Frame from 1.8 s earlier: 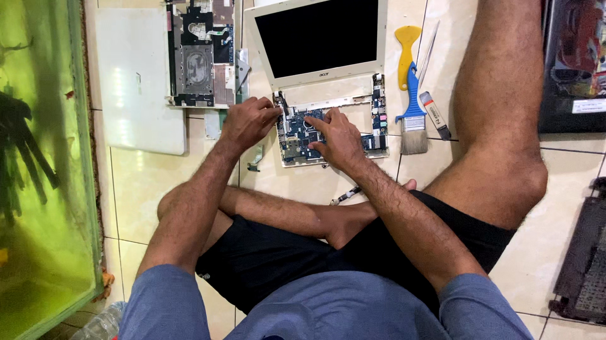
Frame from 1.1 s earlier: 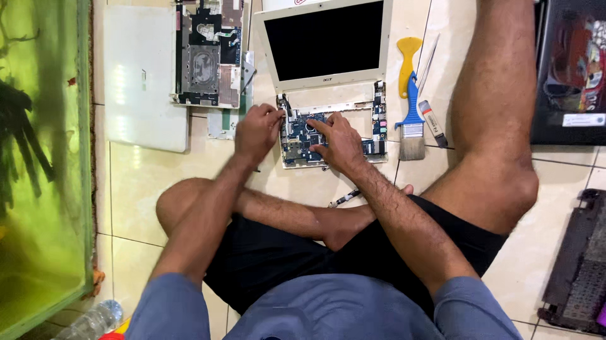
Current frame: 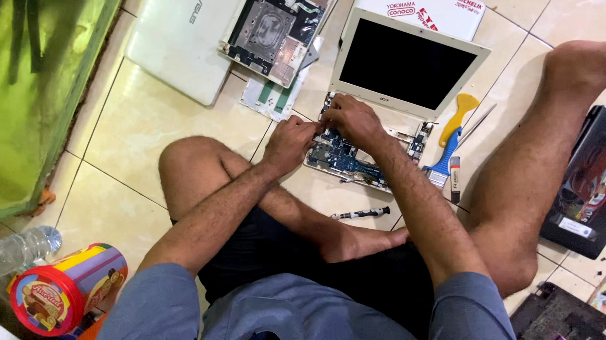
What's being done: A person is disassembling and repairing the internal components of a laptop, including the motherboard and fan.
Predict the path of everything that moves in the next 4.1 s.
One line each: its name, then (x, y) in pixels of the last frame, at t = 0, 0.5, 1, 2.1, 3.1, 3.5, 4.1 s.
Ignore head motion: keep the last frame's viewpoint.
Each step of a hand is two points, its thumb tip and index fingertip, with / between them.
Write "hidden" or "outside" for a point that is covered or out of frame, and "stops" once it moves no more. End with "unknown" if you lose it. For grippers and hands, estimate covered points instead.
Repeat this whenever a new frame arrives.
left hand: (312, 142)/(314, 135) (313, 143)/(315, 140) (325, 155)/(322, 135) (321, 150)/(322, 136) (323, 138)/(322, 136) stops

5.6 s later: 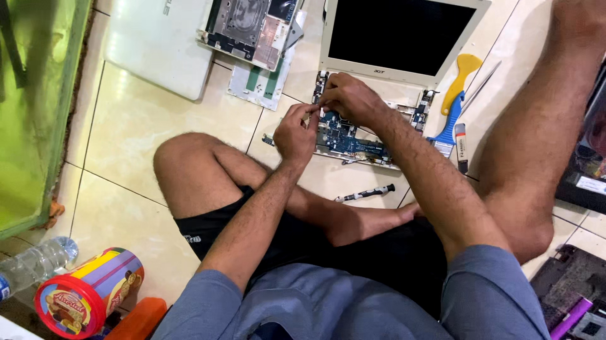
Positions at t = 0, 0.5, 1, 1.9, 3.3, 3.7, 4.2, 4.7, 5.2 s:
left hand: (319, 112)/(317, 109) (318, 115)/(319, 109) (319, 115)/(321, 115) (317, 125)/(320, 116) (319, 116)/(316, 112) stops
right hand: (322, 111)/(325, 108) (323, 107)/(324, 106) (323, 109)/(323, 106) (328, 103)/(324, 106) (317, 109)/(318, 104) (316, 104)/(320, 103) (311, 101)/(318, 100) (313, 103)/(320, 101) (317, 102)/(321, 103)

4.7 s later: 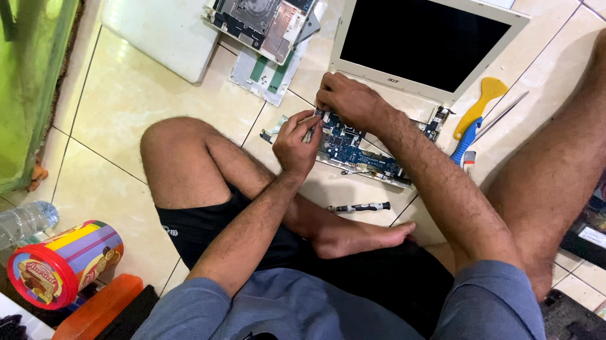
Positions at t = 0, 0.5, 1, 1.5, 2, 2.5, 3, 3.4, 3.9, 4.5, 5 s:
left hand: (319, 120)/(320, 117) (321, 122)/(321, 120) (323, 124)/(321, 122) (324, 126)/(322, 123) (325, 127)/(323, 122) (324, 128)/(322, 122) (323, 128)/(325, 124) (320, 130)/(324, 112) (330, 133)/(337, 107) (402, 145)/(412, 116) (402, 157)/(409, 126)
right hand: (320, 107)/(327, 107) (324, 107)/(328, 109) (323, 106)/(327, 107) (323, 107)/(327, 108) (323, 107)/(327, 108) (328, 116)/(329, 112) (328, 116)/(323, 110) (351, 135)/(348, 105) (403, 168)/(431, 142) (398, 155)/(410, 141) (415, 132)/(421, 118)

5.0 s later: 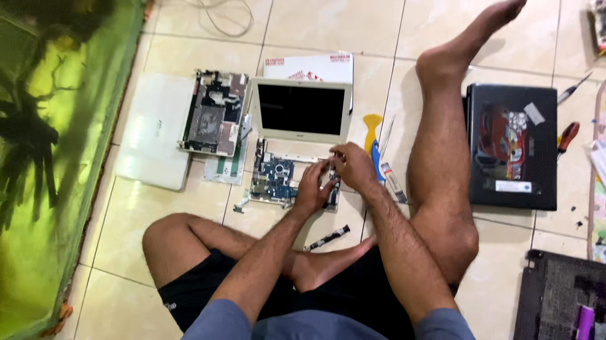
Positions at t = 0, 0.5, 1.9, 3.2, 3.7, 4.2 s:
left hand: (337, 182)/(330, 160) (327, 172)/(328, 162) (326, 173)/(330, 168) (329, 174)/(329, 165) (327, 174)/(333, 162) (293, 187)/(292, 170)
right hand: (331, 160)/(331, 150) (334, 166)/(330, 160) (335, 171)/(332, 168) (333, 168)/(334, 166) (332, 155)/(337, 152) (333, 160)/(335, 152)

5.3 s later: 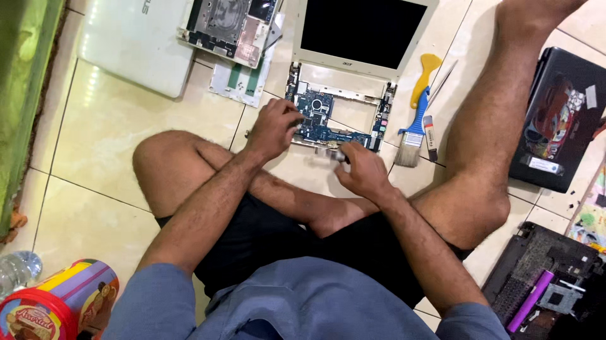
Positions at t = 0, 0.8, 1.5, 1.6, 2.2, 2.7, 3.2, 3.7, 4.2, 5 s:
black and silver precision screwdriver: (332, 155) (323, 142) (325, 138) stops
left hand: (294, 129)/(302, 119) (312, 147)/(311, 138) (313, 145)/(310, 139) (312, 145)/(310, 139) (312, 143)/(312, 138) (314, 143)/(311, 140) (317, 143)/(313, 142) stops
right hand: (339, 169)/(343, 159) (324, 153)/(325, 144) (324, 149)/(329, 146) stops

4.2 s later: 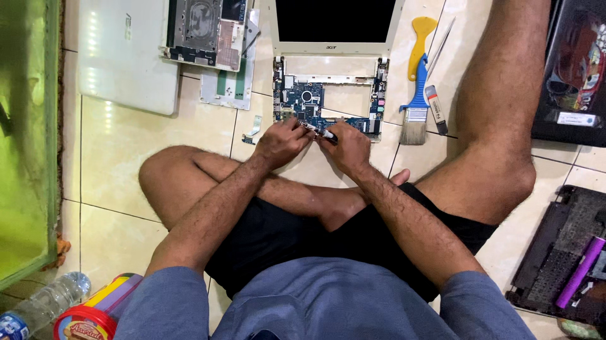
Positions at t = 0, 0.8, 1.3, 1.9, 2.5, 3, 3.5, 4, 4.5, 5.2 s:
black and silver precision screwdriver: (320, 131) (321, 130) (328, 126) (336, 119) (337, 121) (341, 120) (338, 119) (334, 122) (327, 129) (316, 138)
right hand: (321, 139)/(325, 135) (321, 140)/(326, 137) (323, 137)/(328, 130) (329, 136)/(336, 131) (334, 135)/(338, 132) (337, 137)/(340, 132) (333, 135)/(339, 131) (331, 134)/(338, 132) (329, 139)/(335, 132) (331, 139)/(334, 134)

